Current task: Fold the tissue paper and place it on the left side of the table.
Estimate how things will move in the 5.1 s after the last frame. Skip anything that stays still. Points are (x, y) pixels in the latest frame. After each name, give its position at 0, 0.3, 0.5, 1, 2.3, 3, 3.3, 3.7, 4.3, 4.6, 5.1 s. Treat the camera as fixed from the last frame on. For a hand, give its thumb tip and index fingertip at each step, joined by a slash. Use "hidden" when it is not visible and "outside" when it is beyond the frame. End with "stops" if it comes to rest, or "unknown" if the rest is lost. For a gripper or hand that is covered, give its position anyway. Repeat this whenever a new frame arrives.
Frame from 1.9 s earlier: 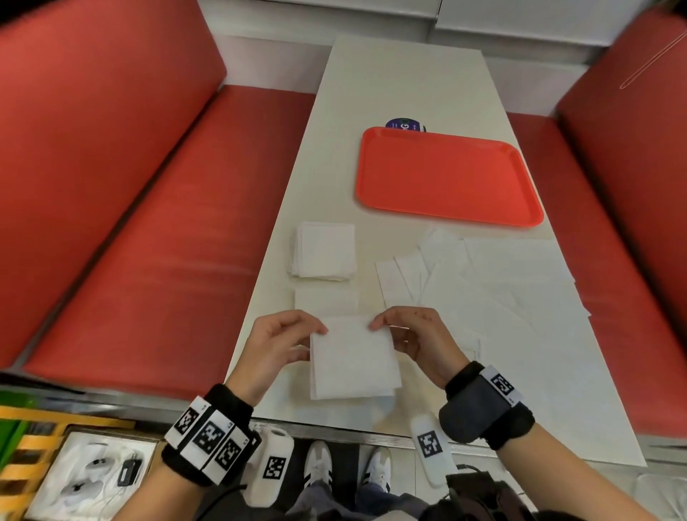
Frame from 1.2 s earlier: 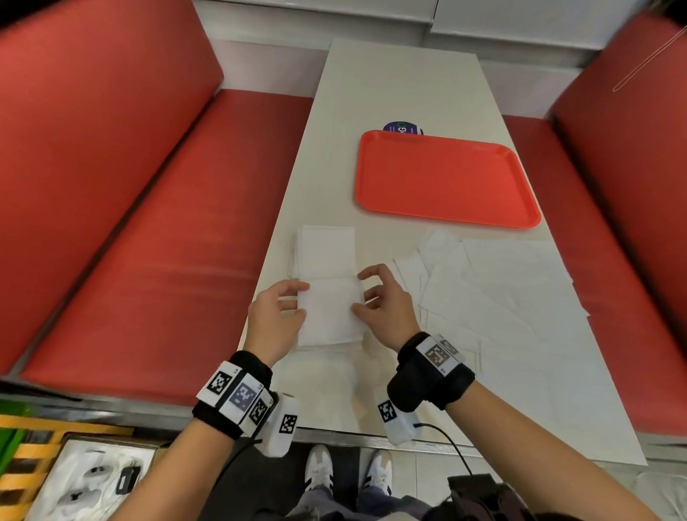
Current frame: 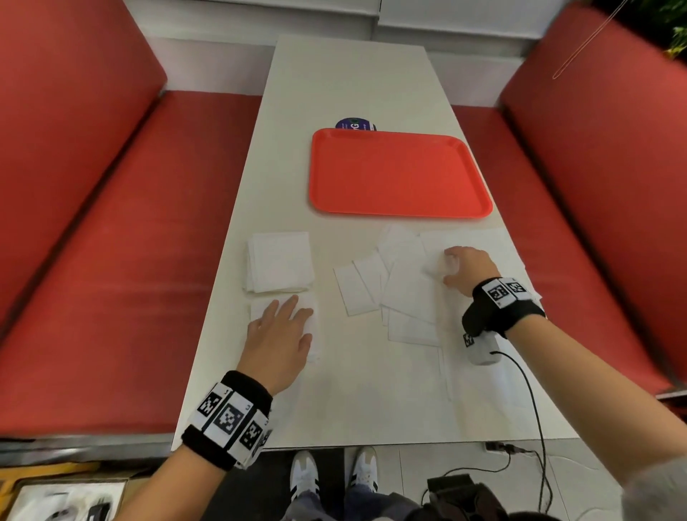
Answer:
white tissue paper: (456, 256) (450, 253) (436, 246) (339, 327) (290, 371) (272, 333) (275, 323) stops
white tissue paper: hidden hidden hidden hidden (463, 267) (463, 267) (463, 267) (458, 264) (401, 226) (329, 312) (312, 305)
left hand: (309, 329)/(311, 303) (319, 329)/(326, 308) (314, 310)/(315, 287) (324, 310)/(331, 302) (280, 351)/(278, 340) (271, 344)/(259, 319) (268, 334)/(266, 312) (283, 332)/(290, 317) (316, 315)/(331, 321) (259, 272)/(329, 301) (298, 299)/(305, 280)
right hand: (447, 277)/(448, 252) (454, 260)/(452, 274) (455, 249)/(446, 239) (374, 350)/(347, 342) (328, 340)/(327, 334) (310, 327)/(306, 304) (396, 296)/(395, 282) (464, 281)/(476, 280) (413, 264)/(401, 261) (369, 313)/(341, 331) (370, 288)/(359, 286)

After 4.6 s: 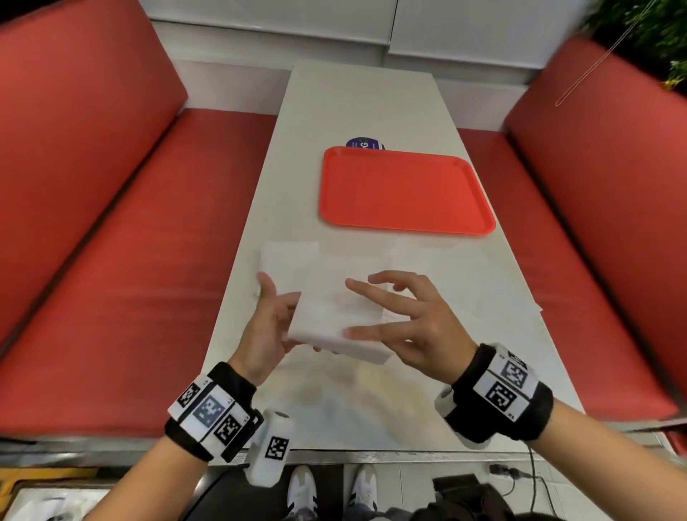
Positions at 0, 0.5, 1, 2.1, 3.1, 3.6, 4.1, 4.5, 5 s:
white tissue paper: (341, 306) (324, 301) (328, 332) (293, 352) (288, 309) stops
white tissue paper: hidden hidden hidden (462, 280) (462, 280) (426, 264) (348, 338) (339, 335) (308, 350)
left hand: (274, 274)/(338, 304) (309, 301)/(316, 284) (304, 307)/(316, 309) (278, 347)/(278, 340) (298, 348)/(314, 312) (332, 301)/(355, 321) (329, 309)/(333, 295) (314, 309)/(323, 295) (294, 343)/(294, 333)
right hand: (376, 316)/(349, 332) (377, 292)/(367, 291) (361, 295)/(348, 295) (326, 349)/(319, 335) (455, 306)/(463, 282) (453, 275)/(440, 261) (399, 301)/(392, 299) (370, 304)/(360, 297) (345, 339)/(340, 332)

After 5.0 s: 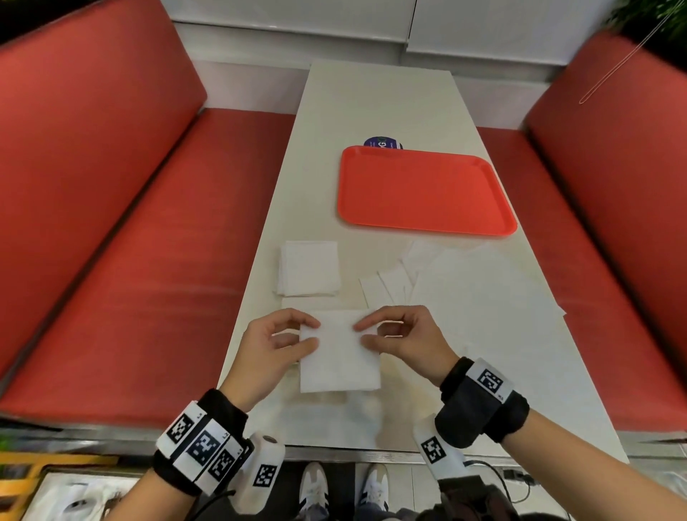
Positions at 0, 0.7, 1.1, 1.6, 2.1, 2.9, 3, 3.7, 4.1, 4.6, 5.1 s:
white tissue paper: (339, 350) (320, 327) (309, 309) stops
white tissue paper: hidden hidden hidden (488, 347) (488, 347) (445, 273) (431, 278) (342, 315) (328, 336) (307, 369) (312, 390)
left hand: (316, 341)/(316, 331) (310, 335)/(324, 300) (308, 340)/(329, 309) (304, 326)/(327, 296) (322, 327)/(340, 305) (370, 309)/(379, 300) (379, 303)/(385, 292) (325, 307)/(332, 292) (309, 324)/(314, 313) (287, 348)/(290, 339) (306, 392)/(324, 375)
right hand: (365, 339)/(360, 331) (331, 323)/(330, 304) (386, 320)/(387, 298) (462, 335)/(464, 301) (450, 339)/(462, 299) (464, 259)/(446, 269) (445, 262)/(429, 275) (373, 302)/(364, 288) (352, 323)/(348, 316) (345, 342)/(335, 339) (333, 375)/(330, 360)

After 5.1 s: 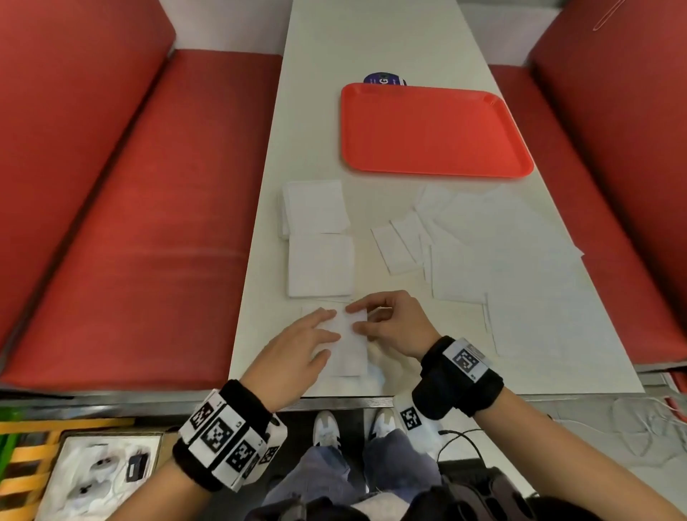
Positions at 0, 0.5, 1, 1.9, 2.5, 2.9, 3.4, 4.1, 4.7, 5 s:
white tissue paper: (341, 342) (349, 319) (349, 319) (349, 319) hidden hidden hidden hidden hidden hidden
white tissue paper: (534, 325) (534, 325) (534, 325) (464, 241) (435, 278) (390, 313) (347, 320) (364, 308) stops
white tissue paper: (468, 273) (468, 273) (468, 273) (468, 273) (468, 273) (468, 273) (468, 273) (468, 273) (467, 272) (479, 250)
left hand: (329, 345)/(345, 327) (328, 343)/(348, 317) (345, 333)/(361, 314) (432, 256)/(428, 266) (363, 258)/(382, 257) (339, 309)/(339, 295) (314, 330)/(310, 309) (314, 323)/(310, 301) (346, 307)/(350, 288) (346, 303)/(355, 287)
right hand: (354, 327)/(350, 312) (502, 312)/(483, 294) (536, 326)/(531, 300) (477, 229)/(467, 214) (448, 247)/(441, 250) (390, 299)/(387, 287) (364, 314)/(356, 301) (481, 270)/(467, 246) (489, 273)/(480, 246) (502, 244)/(502, 246)

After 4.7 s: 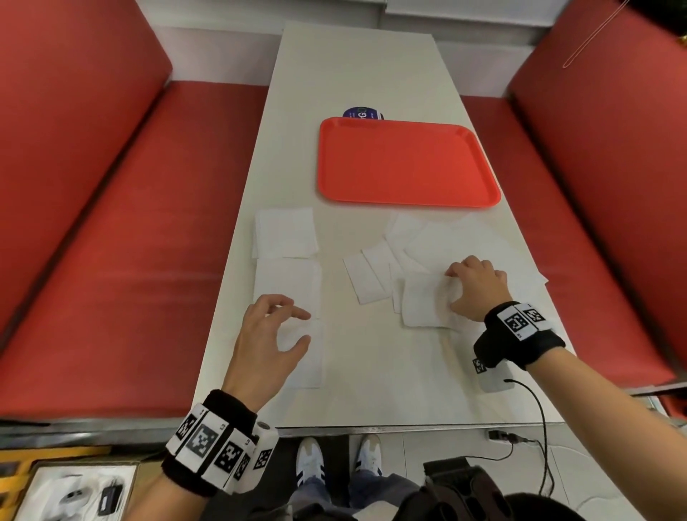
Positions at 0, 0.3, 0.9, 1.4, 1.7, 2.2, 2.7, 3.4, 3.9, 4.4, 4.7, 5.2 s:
white tissue paper: (434, 300) (438, 280) (363, 282) (342, 324) (306, 339) (288, 380) (285, 355) (305, 362) stops
white tissue paper: hidden hidden hidden hidden hidden (457, 258) (457, 258) (457, 258) (429, 268) (344, 282) (321, 316) (308, 339)
left hand: (308, 337)/(311, 319) (307, 333)/(315, 318) (347, 269)/(347, 265) (294, 295)/(317, 301) (299, 326)/(296, 295) (264, 365)/(261, 362) (268, 353)/(267, 335) (315, 321)/(323, 308) (335, 305)/(339, 306) (324, 276)/(328, 270) (277, 284)/(294, 286) (304, 317)/(278, 326)
right hand: (454, 300)/(447, 274) (461, 275)/(461, 276) (386, 262)/(381, 264) (381, 288)/(367, 295) (341, 320)/(344, 306) (321, 359)/(323, 352) (323, 339)/(327, 331) (452, 276)/(469, 237) (429, 244)/(430, 241) (363, 256)/(354, 251) (360, 274)/(345, 285) (310, 304)/(315, 294)

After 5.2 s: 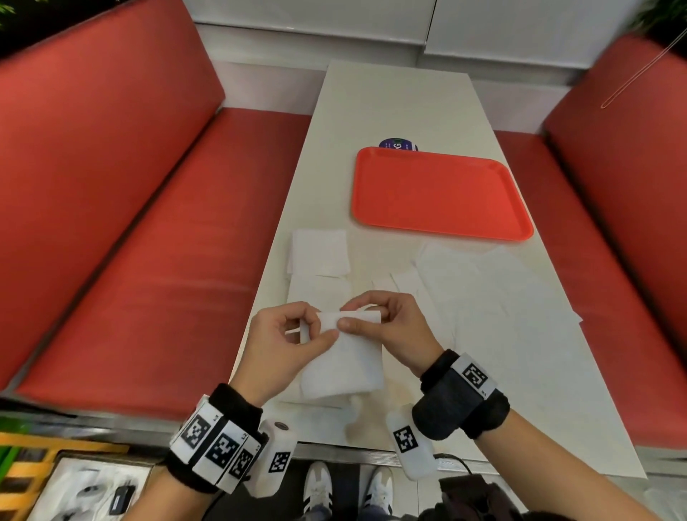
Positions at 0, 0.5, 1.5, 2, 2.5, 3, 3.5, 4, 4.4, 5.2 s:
white tissue paper: (341, 353) (315, 376) (329, 354) (329, 354) (329, 354) (329, 354) (329, 354) hidden hidden hidden
white tissue paper: hidden (527, 308) (527, 308) (527, 308) (534, 284) (492, 318) (494, 305) (403, 333) (328, 389) (321, 369)
left hand: (336, 333)/(312, 340) (306, 377)/(308, 356) (371, 338)/(378, 317) (403, 341)/(411, 324) (421, 335)/(426, 327) (419, 331)/(425, 327) (424, 309)/(424, 327) (371, 312)/(377, 307) (312, 368)/(304, 365) (308, 358)/(308, 338)
right hand: (342, 321)/(348, 312) (345, 376)/(357, 370) (513, 319)/(512, 298) (515, 300)/(542, 272) (533, 276)/(535, 273) (504, 304)/(521, 302) (500, 290)/(507, 304) (427, 312)/(418, 306) (356, 372)/(356, 362) (398, 337)/(397, 324)

